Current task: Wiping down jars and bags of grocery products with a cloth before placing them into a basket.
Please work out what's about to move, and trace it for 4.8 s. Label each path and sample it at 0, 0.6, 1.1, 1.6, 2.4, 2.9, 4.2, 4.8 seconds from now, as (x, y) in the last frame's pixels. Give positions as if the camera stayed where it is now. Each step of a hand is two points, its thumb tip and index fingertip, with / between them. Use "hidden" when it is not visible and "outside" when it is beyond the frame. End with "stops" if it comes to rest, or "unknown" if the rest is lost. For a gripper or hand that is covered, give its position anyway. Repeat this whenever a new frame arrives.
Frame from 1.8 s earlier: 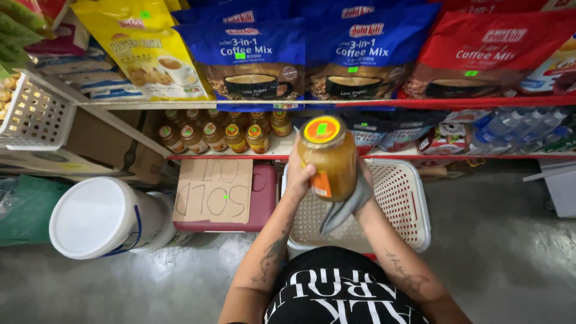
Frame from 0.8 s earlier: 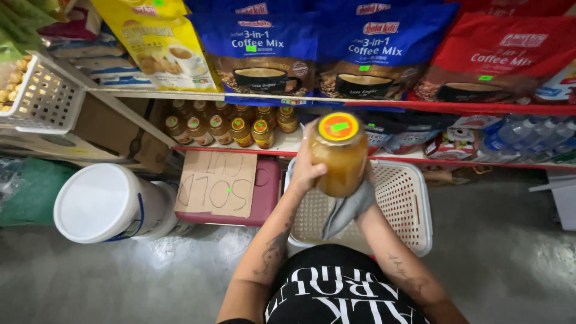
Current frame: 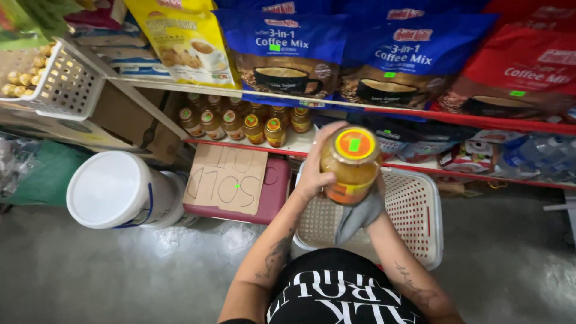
glass jar of amber spread with yellow-orange lid: (350, 165) (310, 172) (282, 177) (282, 144) (295, 140) hidden (295, 127) (295, 127)
gray cloth: (360, 214) (332, 212) (291, 214) (295, 175) (311, 148) (310, 153) (442, 237) (466, 250)
white plastic basket with red handles: (371, 214) (371, 214) (371, 214) (371, 214) (371, 214) (371, 214) (378, 205) (401, 216)
left hand: (336, 178)/(338, 129) (317, 195)/(292, 143) (279, 205)/(289, 166) (286, 159)/(275, 138) (302, 139)/(297, 139) (292, 138)/(299, 139) (319, 199)/(320, 194) (330, 219)/(333, 218)
right hand: (378, 158)/(357, 149) (339, 163)/(320, 165) (308, 177)/(292, 175) (306, 155)/(299, 153) (313, 136)/(318, 134) (313, 144)/(319, 139) (439, 242)/(454, 234) (469, 255)/(493, 246)

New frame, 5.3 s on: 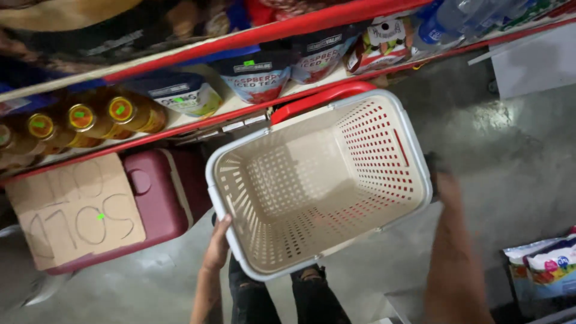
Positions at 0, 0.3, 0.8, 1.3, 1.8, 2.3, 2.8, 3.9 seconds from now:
gray cloth: (434, 171) (443, 174) (459, 178) (478, 183) (324, 169) (279, 156) (215, 139) (405, 100)
white plastic basket with red handles: (319, 183) (309, 198) (326, 227) (359, 184) (387, 173) stops
Moringa Citrus drink pouch: (184, 95) (184, 95) (184, 95) (184, 95) (184, 95) (194, 126) (160, 160) (328, 176)
left hand: (226, 218)/(235, 209) (225, 239)/(228, 233) (238, 246)/(240, 235) (273, 227)/(276, 223) (239, 177)/(218, 154) (166, 123)/(165, 112) (141, 190)/(135, 176) (330, 204)/(324, 169)
right hand: (435, 163)/(428, 162) (414, 170)/(406, 164) (422, 196)/(416, 190) (469, 181)/(470, 172) (329, 164)/(332, 146) (215, 116)/(206, 108) (199, 157)/(182, 150) (353, 156)/(361, 98)

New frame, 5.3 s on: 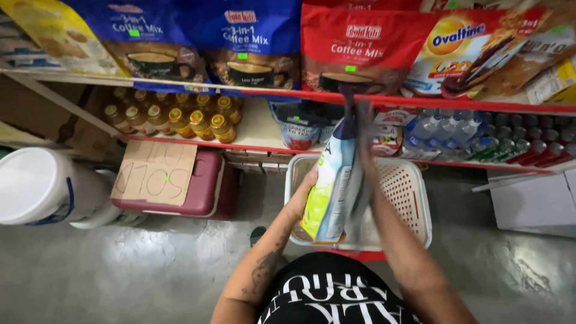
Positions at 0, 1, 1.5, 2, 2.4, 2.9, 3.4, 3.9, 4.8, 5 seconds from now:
gray cloth: (363, 171) (270, 163) (296, 221) (328, 189) (315, 143) (347, 174) (323, 186) (354, 215) (247, 160) (269, 160)
Moringa Citrus drink pouch: (331, 176) (281, 172) (288, 148) (277, 164) (288, 166) (308, 163) (302, 156) (329, 151) (269, 162) (260, 162)
left hand: (316, 172)/(325, 159) (280, 186)/(285, 168) (273, 163)/(245, 133) (268, 173)/(276, 166) (285, 176)/(290, 167) (303, 169)/(306, 160) (298, 164)/(301, 157) (314, 167)/(293, 143) (249, 170)/(269, 167) (241, 165)/(260, 160)
right hand: (339, 192)/(335, 173) (250, 188)/(240, 158) (295, 195)/(299, 181) (332, 181)/(340, 172) (296, 169)/(294, 154) (350, 148)/(338, 150) (321, 166)/(328, 162) (337, 196)/(335, 185) (231, 168)/(233, 136) (261, 144)/(272, 122)

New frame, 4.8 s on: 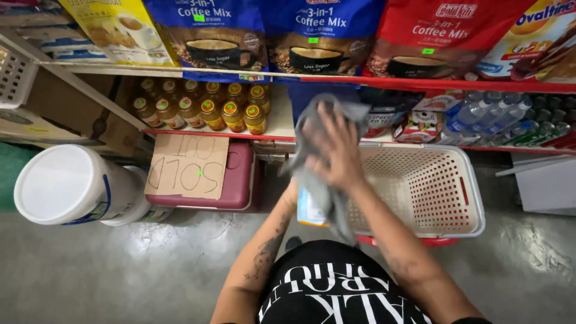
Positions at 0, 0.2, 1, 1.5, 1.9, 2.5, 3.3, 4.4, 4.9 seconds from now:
gray cloth: (324, 153) (336, 151) (334, 191) (405, 179) (406, 163) (402, 185) (411, 173) (331, 190) (323, 146)
Moringa Citrus drink pouch: (320, 153) (312, 153) (314, 130) (369, 127) (387, 132) (364, 134) (377, 140) (311, 186) (285, 130)
left hand: (299, 162)/(318, 157) (293, 157)/(311, 151) (325, 151)/(295, 135) (362, 155)/(362, 138) (378, 161)/(377, 144) (349, 148)/(354, 140) (357, 156)/(362, 149) (282, 177)/(281, 173) (272, 123)/(271, 121)
right hand: (306, 161)/(308, 127) (329, 135)/(339, 111) (320, 198)/(336, 163) (402, 170)/(408, 165) (400, 148)/(399, 156) (419, 160)/(415, 156) (377, 190)/(410, 158) (338, 174)/(340, 172) (316, 129)/(325, 127)

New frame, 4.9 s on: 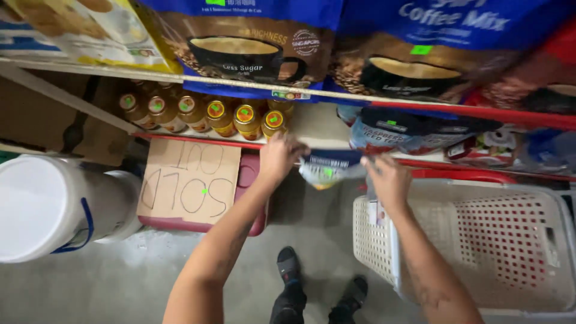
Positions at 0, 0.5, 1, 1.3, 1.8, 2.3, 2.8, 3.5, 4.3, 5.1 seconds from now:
gray cloth: (372, 184) (354, 145) (354, 146) (398, 155) (404, 158) (411, 168) outside (462, 274) hidden (389, 175)
Moringa Citrus drink pouch: (328, 168) (319, 124) (319, 125) (327, 126) stops
raspberry iced tea pouch: (383, 131) (383, 131) (383, 131) (383, 131) (385, 145) (392, 159) outside (446, 260) (428, 249) (428, 249)
raspberry iced tea pouch: (349, 114) (349, 114) (349, 114) (349, 114) (349, 114) (349, 114) (349, 114) (349, 114) (378, 124) (363, 145)
left hand: (305, 151)/(303, 147) (304, 117)/(296, 110) (296, 110)/(296, 105) (324, 130)/(314, 128) (369, 140)/(359, 130) (342, 172)/(341, 162) (509, 259)/(523, 267) (418, 246)/(418, 246) (385, 117)/(378, 101) (355, 144)/(374, 149)
right hand: (364, 161)/(375, 159) (348, 122)/(358, 122) (352, 121)/(361, 119) (395, 139)/(404, 144) (408, 150)/(407, 139) (420, 153)/(415, 150) outside (465, 263)/(469, 259) (424, 101)/(423, 95) (377, 153)/(381, 147)

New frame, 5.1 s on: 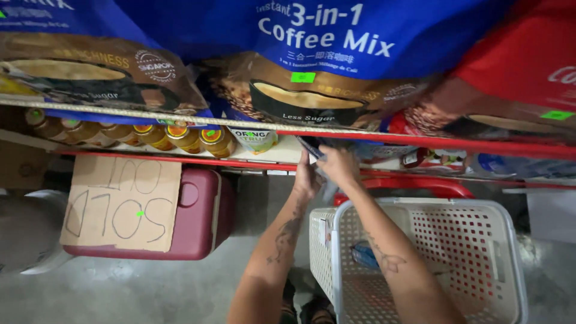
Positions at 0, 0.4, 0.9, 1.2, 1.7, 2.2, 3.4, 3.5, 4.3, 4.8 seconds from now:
gray cloth: (331, 184) (349, 224) outside outside outside outside hidden hidden (575, 276) outside
raspberry iced tea pouch: (315, 149) (320, 158) (308, 280) (340, 315) (424, 267) (445, 300) (477, 299) (534, 296) (428, 226) (397, 214)
left hand: (302, 150)/(322, 155) (300, 181)/(317, 169) (287, 317)/(254, 268) (288, 291)/(309, 261) outside/(399, 306) outside/(404, 320) outside/(412, 288) outside/(455, 278) (404, 248)/(427, 224) (348, 262)/(367, 232)
right hand: (318, 162)/(323, 155) (328, 196)/(334, 197) outside outside outside outside outside outside (541, 298)/outside outside

